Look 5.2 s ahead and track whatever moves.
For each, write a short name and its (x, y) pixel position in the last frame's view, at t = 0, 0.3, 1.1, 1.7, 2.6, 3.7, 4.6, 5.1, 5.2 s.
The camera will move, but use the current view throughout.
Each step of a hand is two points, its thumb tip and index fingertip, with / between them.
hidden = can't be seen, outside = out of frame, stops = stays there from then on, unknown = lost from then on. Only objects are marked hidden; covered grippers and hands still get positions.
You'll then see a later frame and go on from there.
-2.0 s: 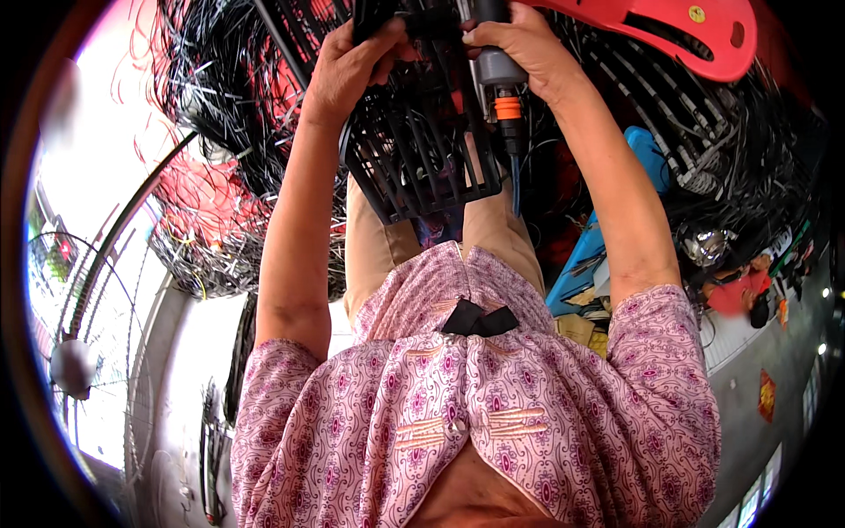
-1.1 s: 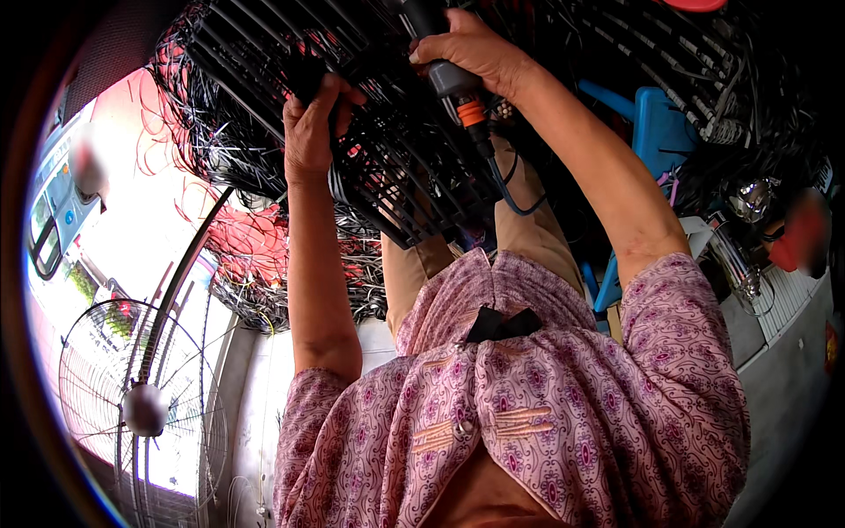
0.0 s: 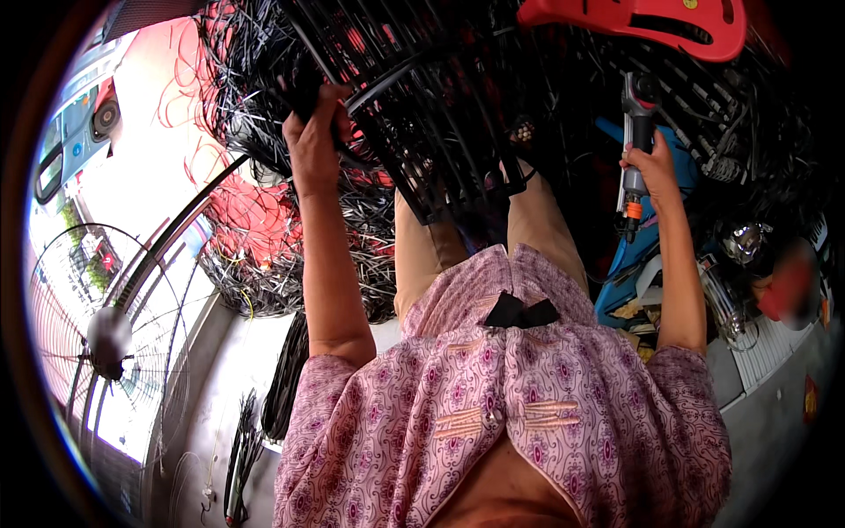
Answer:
gray pneumatic staple gun: (640, 121) (648, 130) (658, 146) (604, 114) (528, 108) (518, 103) (604, 118) (624, 143) (623, 143)
bundle of black plastic strips: (306, 100) (212, 270) (398, 52) (435, 47) (449, 44) (454, 46) (446, 45) stops
left hand: (326, 91)/(343, 97) (225, 255)/(230, 253) (431, 69)/(425, 69) (446, 62)/(426, 67) (455, 59)/(435, 56) (460, 61)/(438, 59) (464, 63)/(435, 55) (461, 62)/(443, 49) (457, 60)/(439, 52)
right hand: (626, 153)/(635, 125) (633, 163)/(641, 136) (626, 192)/(636, 187) (584, 171)/(592, 157) (541, 160)/(540, 103) (541, 145)/(539, 93) (581, 160)/(594, 153) (600, 176)/(609, 172) (600, 175)/(608, 169)

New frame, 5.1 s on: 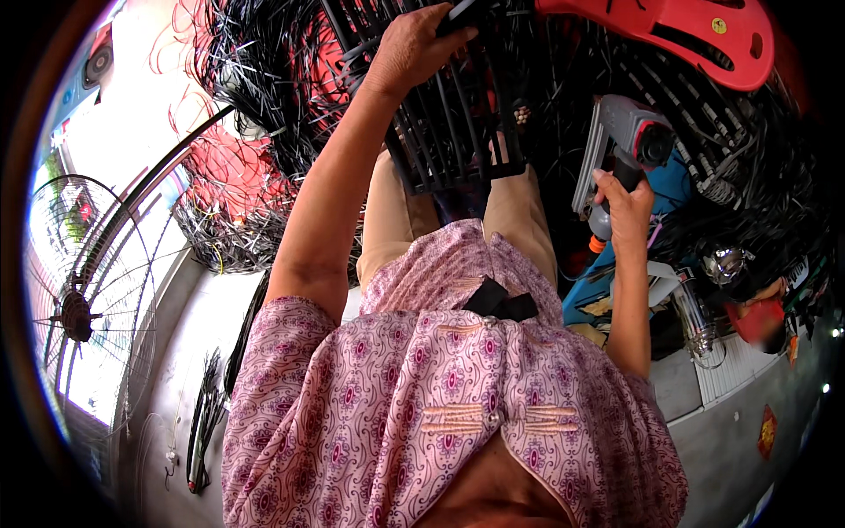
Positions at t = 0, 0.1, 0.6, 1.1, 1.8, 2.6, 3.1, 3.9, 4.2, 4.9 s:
gray pneumatic staple gun: (629, 145) (627, 145) (624, 132) (608, 117) (578, 108) (535, 108) (527, 105) (616, 131) (599, 134) (590, 130)
bundle of black plastic strips: (456, 17) (453, 15) (254, 59) (397, 21) (444, 30) (453, 32) (455, 32) (451, 25) (371, 38) (430, 37)
left hand: (473, 33)/(455, 18) (469, 31)/(452, 21) (278, 50)/(291, 57) (421, 25)/(437, 38) (470, 48)/(460, 48) (474, 45)/(464, 46) (472, 50)/(465, 43) (467, 44)/(461, 45) (391, 30)/(402, 30) (454, 42)/(480, 54)
right hand: (598, 173)/(608, 170) (599, 172)/(607, 167) (595, 156)/(604, 154) (583, 144)/(592, 136) (564, 160)/(572, 143) (543, 153)/(551, 98) (542, 148)/(550, 93) (588, 175)/(599, 176) (576, 178)/(588, 172) (568, 176)/(580, 173)

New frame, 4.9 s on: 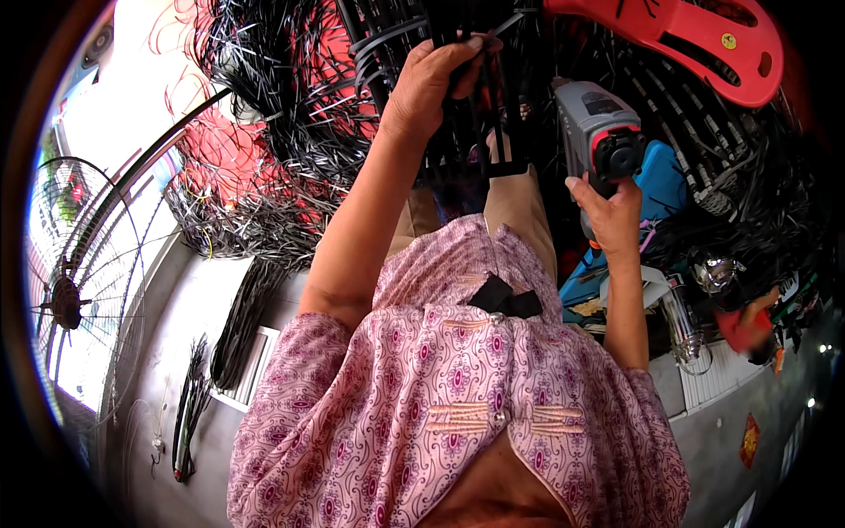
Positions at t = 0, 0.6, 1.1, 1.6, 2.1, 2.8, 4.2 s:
gray pneumatic staple gun: (598, 136) (582, 125) (554, 106) (534, 105) (591, 132) (618, 152) (617, 160)
bundle of black plastic strips: (449, 32) (451, 38) (457, 37) (451, 35) (446, 34) (386, 48) (432, 32)
left hand: (473, 39)/(497, 52) (471, 55)/(459, 55) (479, 53)/(463, 55) (476, 52)/(463, 54) (475, 51)/(470, 39) (407, 53)/(418, 51) (456, 61)/(437, 44)
right hand: (573, 179)/(585, 178) (569, 171)/(577, 158) (559, 156)/(567, 113) (548, 146)/(560, 101) (571, 172)/(582, 166) (589, 185)/(598, 183) (588, 189)/(596, 185)

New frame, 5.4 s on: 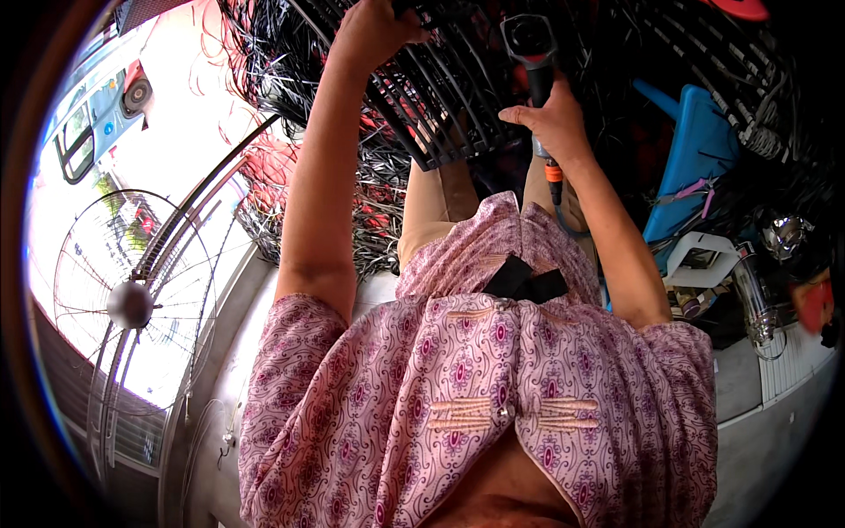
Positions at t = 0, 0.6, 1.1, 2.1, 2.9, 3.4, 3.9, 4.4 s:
gray pneumatic staple gun: (535, 63) (535, 66) (534, 66) (538, 71) (536, 68) (498, 9) (513, 38) (507, 39)
bundle of black plastic strips: (403, 5) (404, 4) (408, 1) (426, 8) (429, 7) (443, 8) (458, 19) (448, 74)
left hand: (424, 35)/(408, 27) (423, 23)/(414, 25) (426, 14)/(404, 17) (430, 22)/(422, 8) (450, 26)/(421, 28) (461, 23)/(450, 37) (463, 34)/(457, 41) (467, 105)/(453, 114)
right hand: (507, 112)/(536, 71) (510, 107)/(537, 73) (509, 108)/(538, 72) (510, 108)/(548, 75) (506, 109)/(548, 73) (463, 69)/(529, 21) (465, 53)/(489, 25) (447, 66)/(495, 21)

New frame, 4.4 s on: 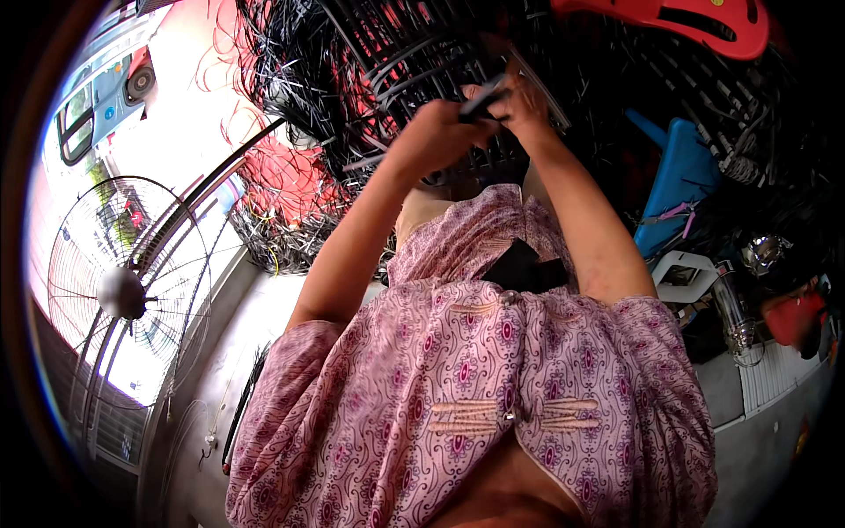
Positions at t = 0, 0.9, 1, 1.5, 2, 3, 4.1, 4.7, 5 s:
gray pneumatic staple gun: (523, 73) (592, 83) (581, 87) (548, 102) (541, 98) (537, 101) (669, 176) (730, 254) (733, 224)
bundle of black plastic strips: (478, 103) (454, 47) (452, 45) (459, 42) (462, 43) (465, 43) (434, 160) (391, 132) (411, 83)
left hand: (492, 132)/(477, 138) (477, 64)/(466, 64) (476, 63)/(466, 64) (476, 64)/(465, 63) (479, 64)/(467, 63) (480, 63)/(467, 61) (436, 176)/(467, 180) (433, 145)/(439, 150) (439, 95)/(458, 108)
right hand: (468, 91)/(513, 54) (576, 127)/(584, 123) (570, 130)/(579, 125) (567, 138)/(559, 105) (566, 126)/(555, 95) (564, 126)/(555, 87) (639, 220)/(675, 169) (654, 326)/(741, 249) (670, 255)/(683, 252)

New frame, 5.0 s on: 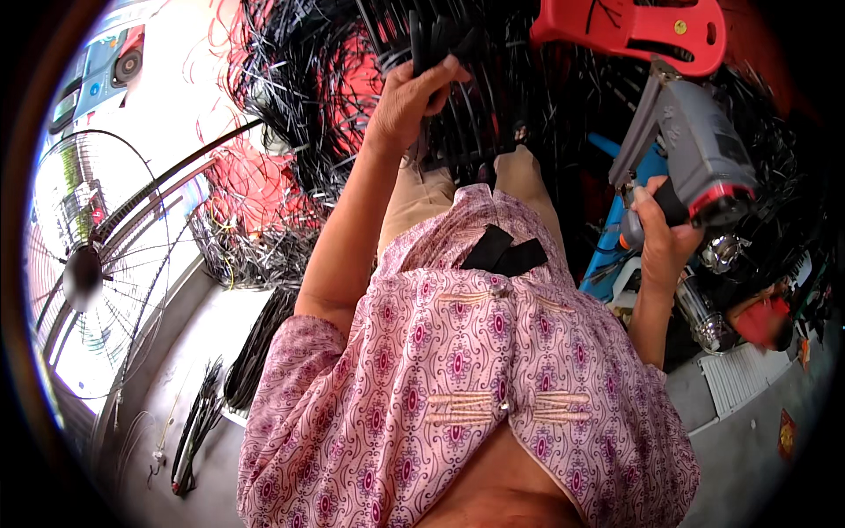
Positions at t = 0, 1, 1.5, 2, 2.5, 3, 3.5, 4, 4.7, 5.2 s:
gray pneumatic staple gun: (689, 156) (530, 99) (517, 95) (517, 97) (511, 94) (595, 130) (660, 206) (654, 199) (518, 263) hidden
bundle of black plastic strips: (428, 53) (454, 55) (459, 57) (460, 57) (456, 57) (429, 53) (407, 52) (340, 63) (210, 133) (233, 109)
left hand: (451, 63)/(461, 81) (468, 69)/(456, 68) (471, 72)/(459, 72) (472, 73)/(460, 71) (473, 68)/(462, 72) (450, 65)/(447, 70) (430, 53)/(423, 64) (349, 45)/(357, 60) (212, 128)/(223, 122) (253, 127)/(269, 123)
right hand: (643, 191)/(653, 188) (543, 137)/(545, 96) (541, 128)/(541, 90) (546, 126)/(537, 84) (542, 126)/(537, 91) (577, 172)/(595, 143) (643, 213)/(661, 217) (643, 187)/(661, 207) (286, 182)/(292, 176) (263, 168)/(268, 147)

